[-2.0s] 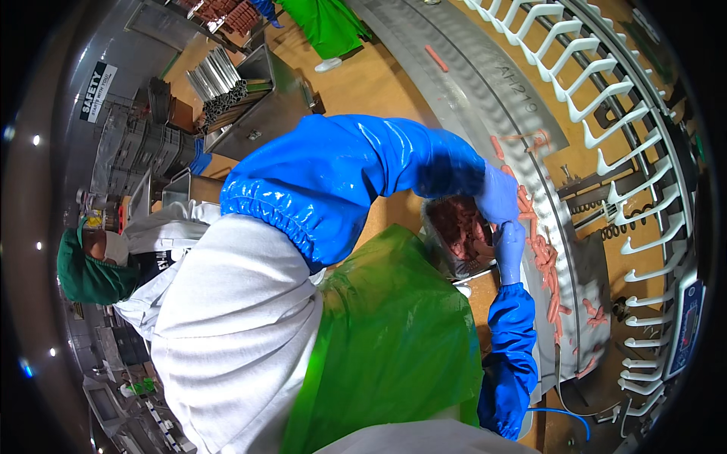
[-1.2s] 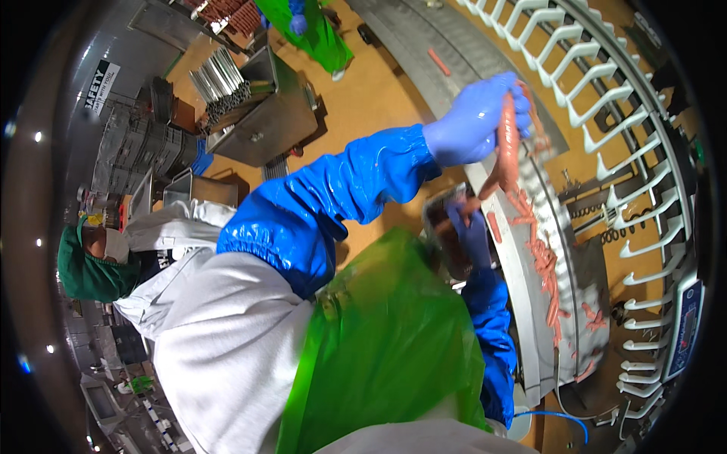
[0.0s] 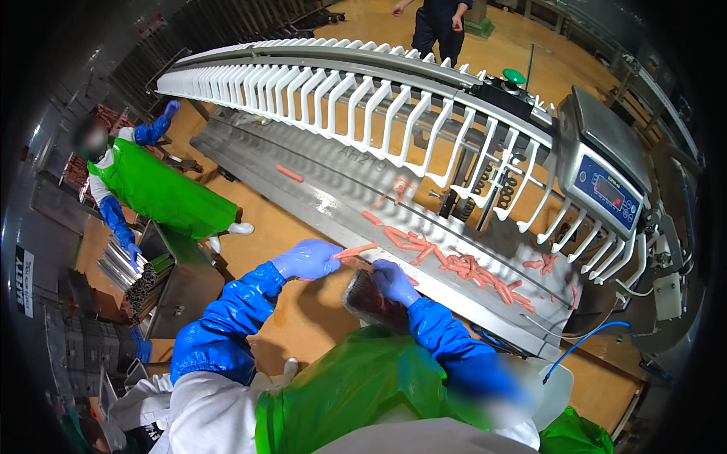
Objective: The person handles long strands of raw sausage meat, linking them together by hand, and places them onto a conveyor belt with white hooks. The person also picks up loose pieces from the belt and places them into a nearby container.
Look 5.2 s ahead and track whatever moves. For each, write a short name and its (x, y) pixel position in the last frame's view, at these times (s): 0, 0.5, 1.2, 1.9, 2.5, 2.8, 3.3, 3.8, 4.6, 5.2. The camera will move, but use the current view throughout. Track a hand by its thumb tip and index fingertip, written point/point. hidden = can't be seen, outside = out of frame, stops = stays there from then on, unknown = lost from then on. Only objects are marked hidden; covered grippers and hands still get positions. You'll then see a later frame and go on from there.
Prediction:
string of raw sausage links with loose casing: (356, 251) (340, 237) (363, 230) (395, 243) (380, 242) (376, 242) (391, 259) (396, 264) (403, 277) (392, 296)
left hand: (339, 261)/(339, 262) (334, 223)/(342, 232) (356, 219)/(360, 227) (401, 253)/(403, 247) (393, 237)/(393, 246) (391, 237)/(393, 244) (403, 251)/(404, 255) (392, 250)/(401, 256) (404, 287)/(404, 283) (389, 295)/(393, 285)
right hand: (377, 276)/(372, 270) (356, 272)/(349, 265) (393, 250)/(384, 243) (387, 271)/(387, 261) (380, 271)/(388, 242) (379, 271)/(384, 248) (387, 277)/(384, 269) (388, 275)/(385, 269) (403, 283)/(394, 262) (408, 282)/(409, 285)

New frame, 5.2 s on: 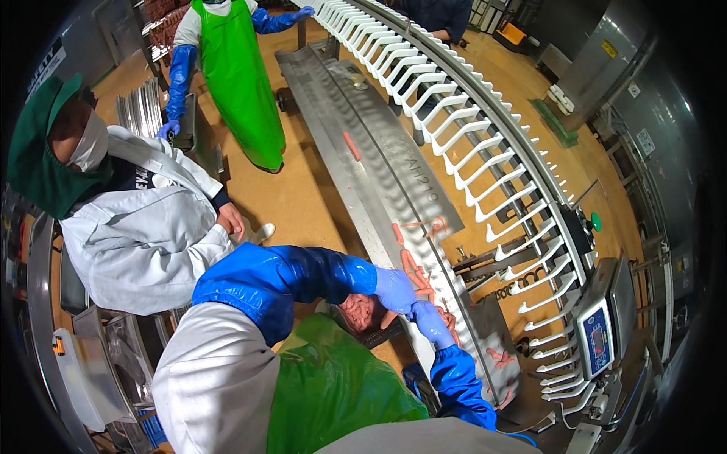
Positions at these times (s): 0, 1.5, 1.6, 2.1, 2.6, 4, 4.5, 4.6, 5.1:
string of raw sausage links with loose casing: (392, 316) (427, 273) (424, 275) (388, 250) (340, 242) (410, 284) (427, 209) stops
short string of raw sausage links: hidden hidden hidden hidden hidden hidden (412, 282) (384, 281) (377, 250)
short string of raw sausage links: hidden hidden hidden hidden hidden hidden (467, 325) (467, 325) (449, 315)
left hand: (396, 315)/(400, 308) (427, 279)/(436, 283) (425, 279)/(433, 286) (407, 256)/(402, 266) (397, 241)/(386, 248) (416, 305)/(412, 306) (420, 291)/(410, 288) (431, 269)/(418, 271) (450, 238)/(448, 236)
right hand: (410, 311)/(408, 313) (418, 282)/(417, 274) (416, 285)/(414, 276) (397, 291)/(394, 287) (384, 297)/(385, 294) (419, 308)/(417, 303) (413, 297)/(410, 294) (417, 297)/(412, 299) (439, 307)/(432, 313)

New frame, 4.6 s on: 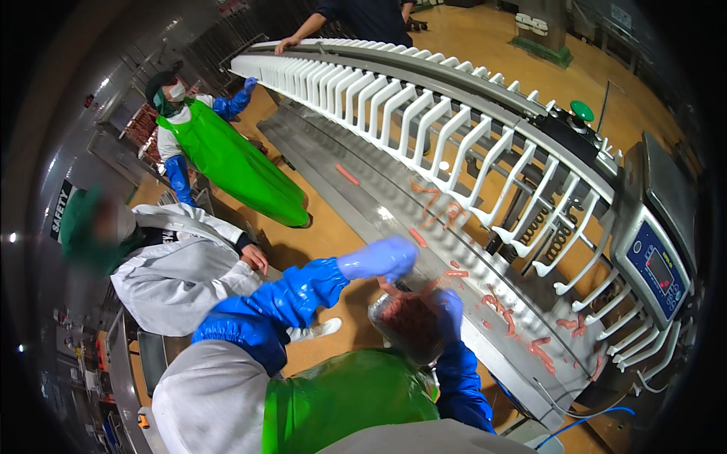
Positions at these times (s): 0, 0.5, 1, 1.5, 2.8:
short string of raw sausage links: (409, 289) (392, 261) (427, 254) stops
short string of raw sausage links: (499, 309) (471, 305) (452, 304) (413, 321) (413, 309)
left hand: (410, 264)/(400, 271) (435, 222)/(433, 220) (428, 316)/(437, 313) (418, 314)/(418, 312) (410, 315)/(410, 313)
right hand: (432, 297)/(430, 300) (473, 297)/(466, 306) (467, 303)/(463, 310) (422, 311)/(420, 316) (434, 325)/(434, 324)

